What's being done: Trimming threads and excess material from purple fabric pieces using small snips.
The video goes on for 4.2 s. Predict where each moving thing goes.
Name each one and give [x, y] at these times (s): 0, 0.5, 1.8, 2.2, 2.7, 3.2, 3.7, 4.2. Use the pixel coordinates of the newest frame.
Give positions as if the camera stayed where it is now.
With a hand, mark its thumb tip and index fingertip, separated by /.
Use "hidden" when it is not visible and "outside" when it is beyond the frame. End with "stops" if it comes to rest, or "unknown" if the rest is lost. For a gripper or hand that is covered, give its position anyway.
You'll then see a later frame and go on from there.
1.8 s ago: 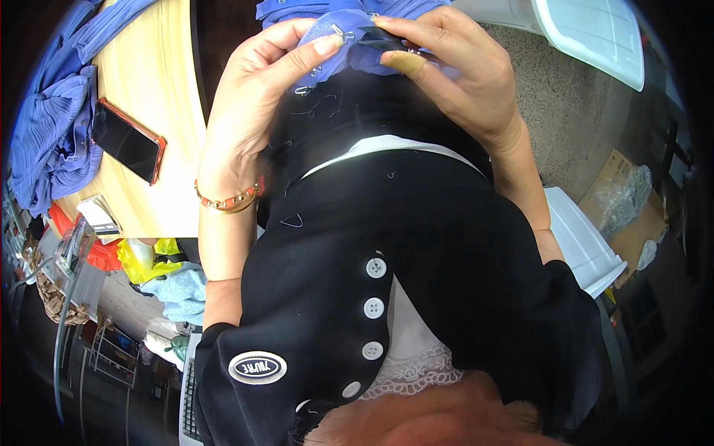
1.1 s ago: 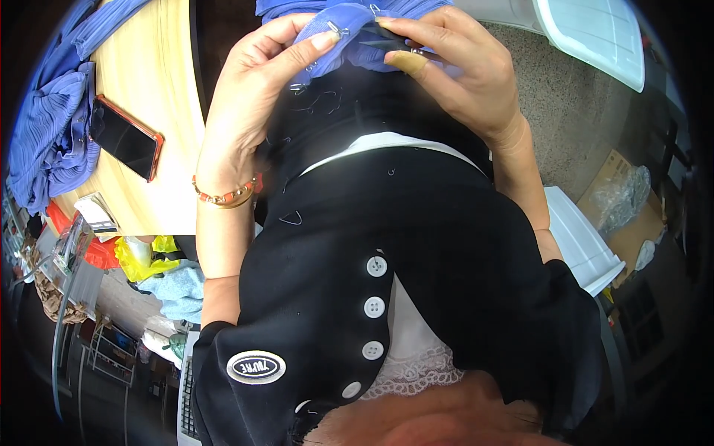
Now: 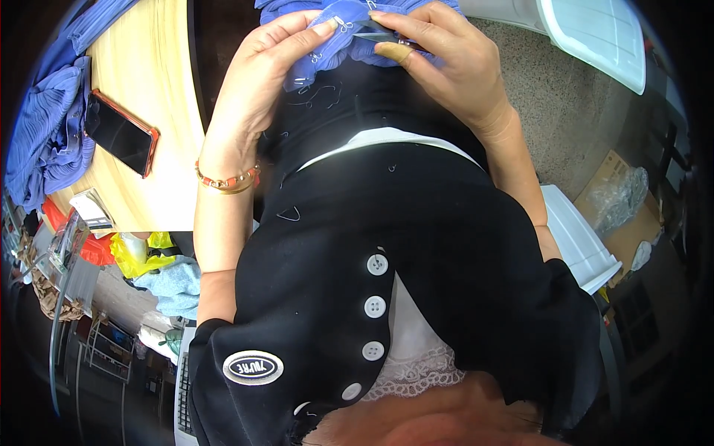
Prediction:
purple ribbed garment with hooks: [341, 29] [338, 30] [351, 37] [361, 32] [350, 29] [345, 31] stops
small black thread snips: hidden hidden [404, 19] [436, 3] [398, 33] [387, 35] stops
left hand: [323, 31]/[339, 20] [323, 32]/[338, 19] [321, 23]/[336, 16] [322, 30]/[338, 27] [320, 23]/[336, 14] [306, 23]/[323, 17] [307, 22]/[324, 17] unknown

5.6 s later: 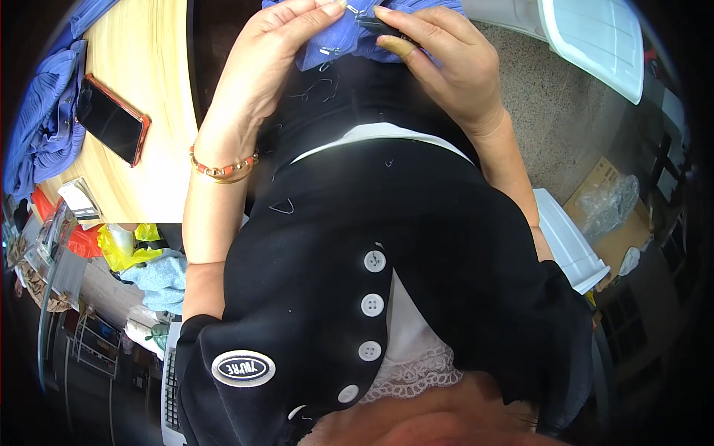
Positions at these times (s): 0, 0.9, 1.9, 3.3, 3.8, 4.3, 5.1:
purple ribbed garment with hooks: [348, 31] [347, 35] [353, 35] [350, 5] [349, 6] [353, 10] [350, 15]
small black thread snips: [388, 29] [389, 32] [412, 7] [401, 13] [399, 9] [403, 5] [398, 9]
left hand: [316, 11]/[332, 6] [318, 15]/[334, 11] [326, 9]/[341, 5] outside outside outside [296, 0]/outside
right hand: [384, 42]/[384, 8] [386, 45]/[385, 12] [369, 14]/outside [387, 37]/outside [387, 33]/outside [387, 22]/outside [386, 24]/outside

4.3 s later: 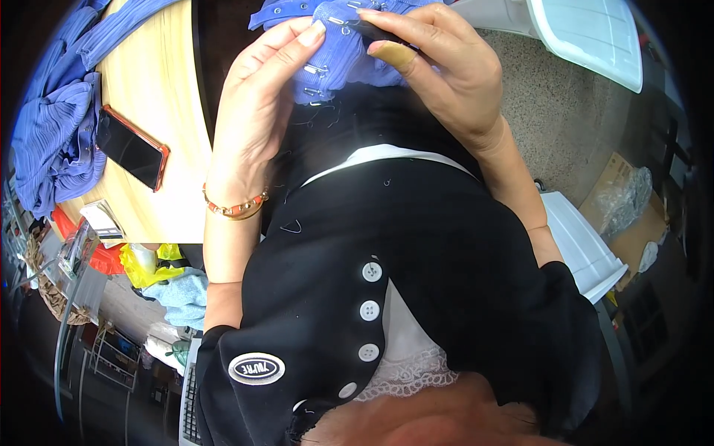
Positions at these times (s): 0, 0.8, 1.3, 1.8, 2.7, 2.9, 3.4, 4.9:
purple ribbed garment with hooks: [341, 42] [340, 47] [341, 47] [346, 49] [333, 55] [342, 47] [360, 50] [342, 25]
small black thread snips: [385, 33] [380, 39] [381, 37] [386, 30] [370, 59] [371, 58] [393, 16] [379, 47]
left hand: [305, 35]/[329, 22] [290, 36]/[307, 20] [293, 37]/[307, 19] [294, 35]/[308, 21] [310, 28]/[329, 20] [332, 22]/[343, 20] [327, 14]/[349, 18] [309, 43]/[317, 30]
right hand: [373, 52]/[366, 9] [372, 54]/[374, 9] [373, 53]/[374, 10] [380, 48]/[380, 7] [376, 78]/[357, 40] [376, 75]/[357, 41] [380, 30]/outside [373, 69]/[365, 27]

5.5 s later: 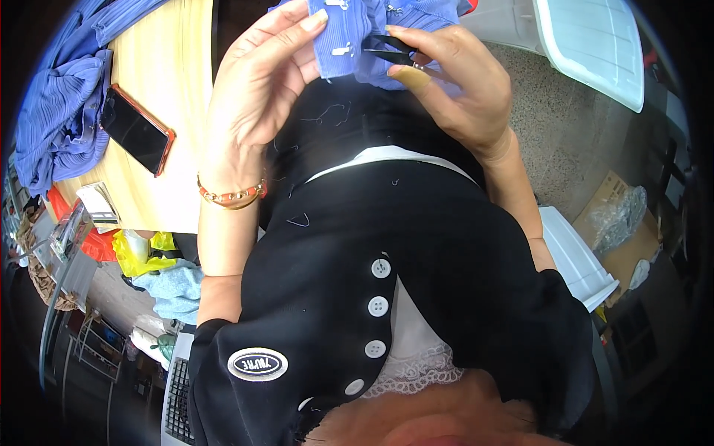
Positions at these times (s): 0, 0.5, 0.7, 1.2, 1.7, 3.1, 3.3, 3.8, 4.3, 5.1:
purple ribbed garment with hooks: [357, 31] [355, 33] [357, 32] [360, 36] [361, 37] [381, 12] [383, 26] [412, 18] [388, 33] [390, 62]
small black thread snips: [399, 52] [389, 64] [389, 62] [401, 51] [391, 56] [418, 44] [430, 25] [514, 2] [510, 144] [481, 34]
left hand: [299, 22]/[323, 3] [280, 27]/outside [315, 15]/outside [322, 17]/outside [329, 24]/outside [341, 9]/outside [366, 23]/outside outside [314, 56]/[301, 66] [369, 51]/[380, 33]
right hand: [389, 74]/[390, 37] [379, 86]/[374, 47] [379, 85]/[373, 46] [395, 75]/[392, 32] [384, 76]/[381, 42] [375, 61]/[395, 12] [396, 27]/[404, 9] [486, 19]/[455, 7] [470, 106]/[464, 82] [442, 56]/[435, 31]

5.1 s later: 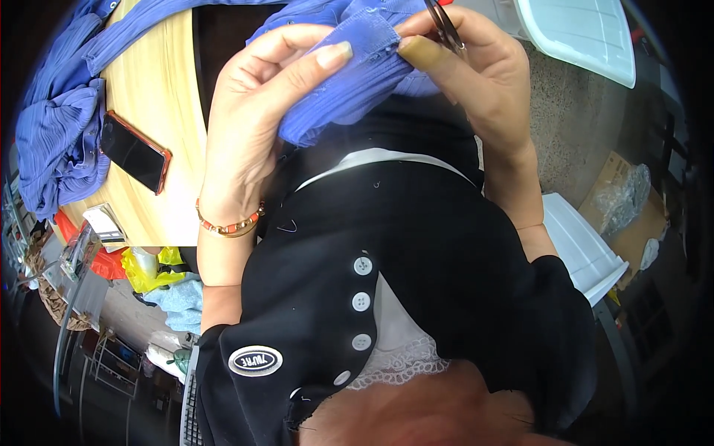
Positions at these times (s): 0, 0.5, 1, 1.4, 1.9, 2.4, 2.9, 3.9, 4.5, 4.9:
purple ribbed garment with hooks: [357, 67] [342, 47] [338, 45] [348, 44] [365, 47] [355, 46] [342, 45] stops
small black thread snips: [445, 26] [396, 39] [387, 35] [403, 20] [447, 11] [412, 32] [386, 41] [381, 45] [380, 43] [383, 36]
left hand: [332, 60]/[345, 40] [313, 19]/[325, 12] [320, 18]/[327, 11] [324, 20]/[334, 9] [335, 46]/[350, 40] [312, 35]/[324, 21] [299, 28]/[321, 13] [306, 34]/[325, 19] [310, 32]/[330, 18] [317, 32]/[332, 19]
right hand: [409, 54]/[400, 30] [383, 69]/[383, 19] [380, 62]/[378, 22] [390, 45]/outside [403, 24]/[409, 17] [383, 54]/outside [380, 67]/[373, 24] [377, 69]/[367, 24] [377, 69]/[368, 24] [380, 60]/[369, 27]

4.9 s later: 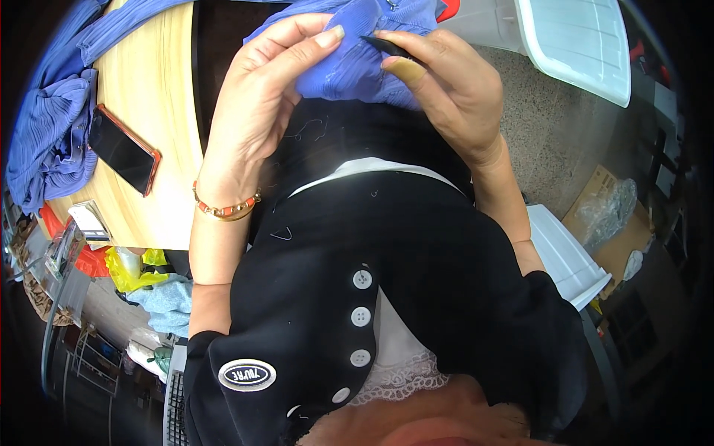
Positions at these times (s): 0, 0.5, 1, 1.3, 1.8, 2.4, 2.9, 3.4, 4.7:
small black thread snips: [392, 49] [386, 57] [384, 60] [382, 60] [384, 59] [380, 65] [376, 67] [388, 54] [438, 22]
left hand: [325, 40]/[341, 26] [319, 33]/[333, 20] [315, 32]/[325, 19] [313, 32]/[327, 18] unknown
right hand: [386, 73]/[378, 38] [381, 83]/[381, 38] [383, 80]/[379, 37] [377, 84]/[377, 42] [383, 80]/[380, 34] [376, 90]/[376, 49] [377, 92]/[370, 51] [378, 82]/[379, 36] [398, 34]/[396, 35]

